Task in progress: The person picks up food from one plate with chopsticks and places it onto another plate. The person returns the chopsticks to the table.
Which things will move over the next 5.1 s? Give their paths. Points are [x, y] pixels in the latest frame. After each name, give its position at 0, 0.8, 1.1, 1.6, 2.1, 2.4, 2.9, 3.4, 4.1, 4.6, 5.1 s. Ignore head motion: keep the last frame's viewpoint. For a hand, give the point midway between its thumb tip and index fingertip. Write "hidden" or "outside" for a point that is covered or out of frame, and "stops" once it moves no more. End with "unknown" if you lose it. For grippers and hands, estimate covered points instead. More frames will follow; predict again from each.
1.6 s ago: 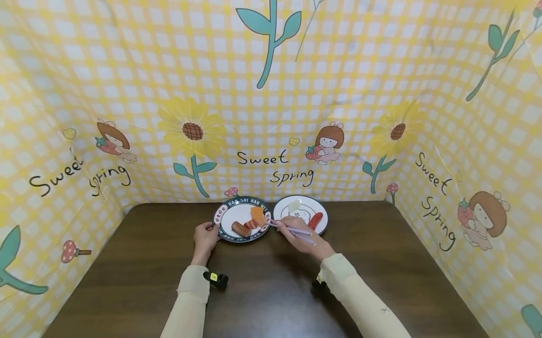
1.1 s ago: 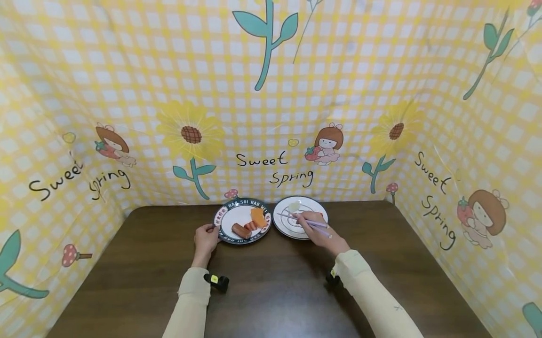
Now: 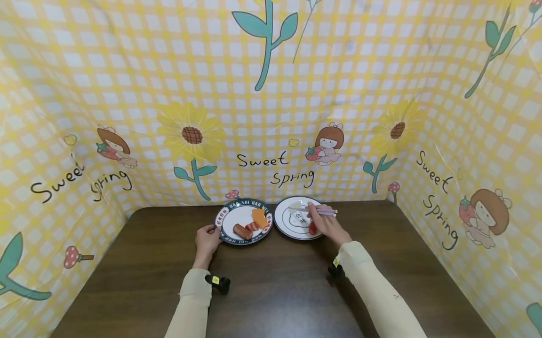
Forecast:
purple chopsticks: [314, 210] [315, 208] [312, 209] [307, 212] [306, 211] [304, 215] [304, 220] [304, 220] [299, 221] [291, 219] [285, 219]
pale white food slice: [296, 206] [296, 206] [296, 206] [292, 209] [291, 207] [290, 204] [289, 204] [288, 203] [280, 200] [272, 202] [265, 204]
right hand: [299, 210] [299, 206] [296, 210] [294, 213] [290, 212] [290, 215] [288, 216] [287, 216] [279, 211] [272, 212] [265, 212]

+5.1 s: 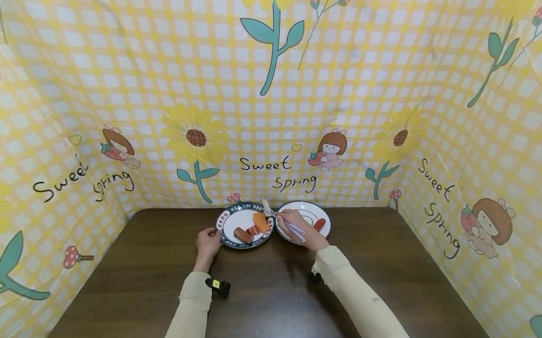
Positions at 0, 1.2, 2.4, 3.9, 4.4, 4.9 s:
purple chopsticks: [286, 223] [270, 228] [256, 231] [261, 227] [262, 226] [265, 225]
pale white food slice: [267, 207] [250, 218] [240, 220] stops
right hand: [267, 216] [252, 225] [242, 231] [246, 226] stops

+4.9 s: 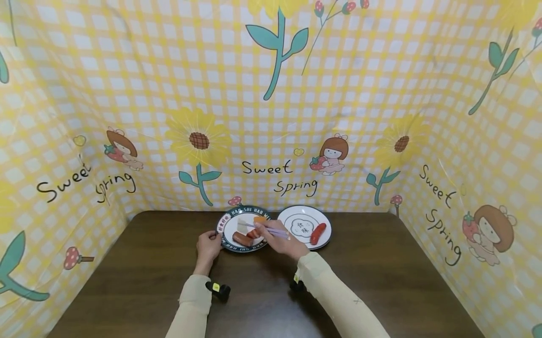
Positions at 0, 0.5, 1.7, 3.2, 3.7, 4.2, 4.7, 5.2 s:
purple chopsticks: [266, 229] [283, 229] [338, 235] [330, 242] stops
red sausage: [318, 233] [318, 233] [318, 233] [317, 232] [318, 231] [316, 231] [315, 229] [312, 222]
right hand: [250, 230] [265, 226] [315, 227] [317, 241] [317, 241] [316, 239] [316, 241] [314, 234]

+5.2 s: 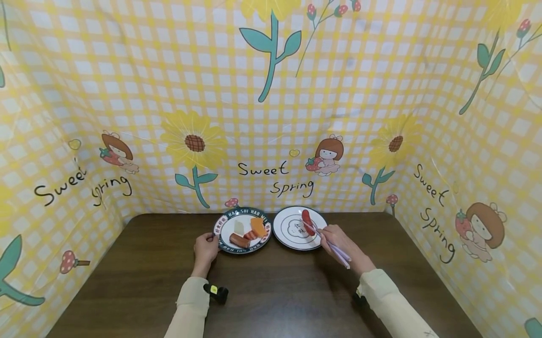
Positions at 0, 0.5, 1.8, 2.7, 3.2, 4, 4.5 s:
purple chopsticks: [329, 243] [327, 244] [305, 242] [278, 238] [268, 238] [261, 233] [262, 229]
red sausage: [308, 223] [305, 221] [282, 220] [257, 221] [250, 225] stops
right hand: [311, 234] [307, 232] [285, 231] [259, 230] [252, 234] [245, 228] [246, 227]

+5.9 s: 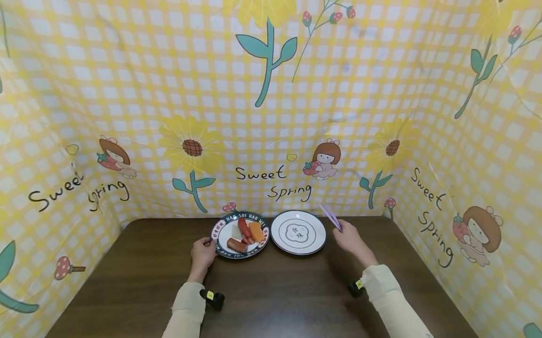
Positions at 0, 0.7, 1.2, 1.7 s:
purple chopsticks: [331, 218] [340, 234] stops
right hand: [324, 226] [336, 245] [333, 245] [331, 245]

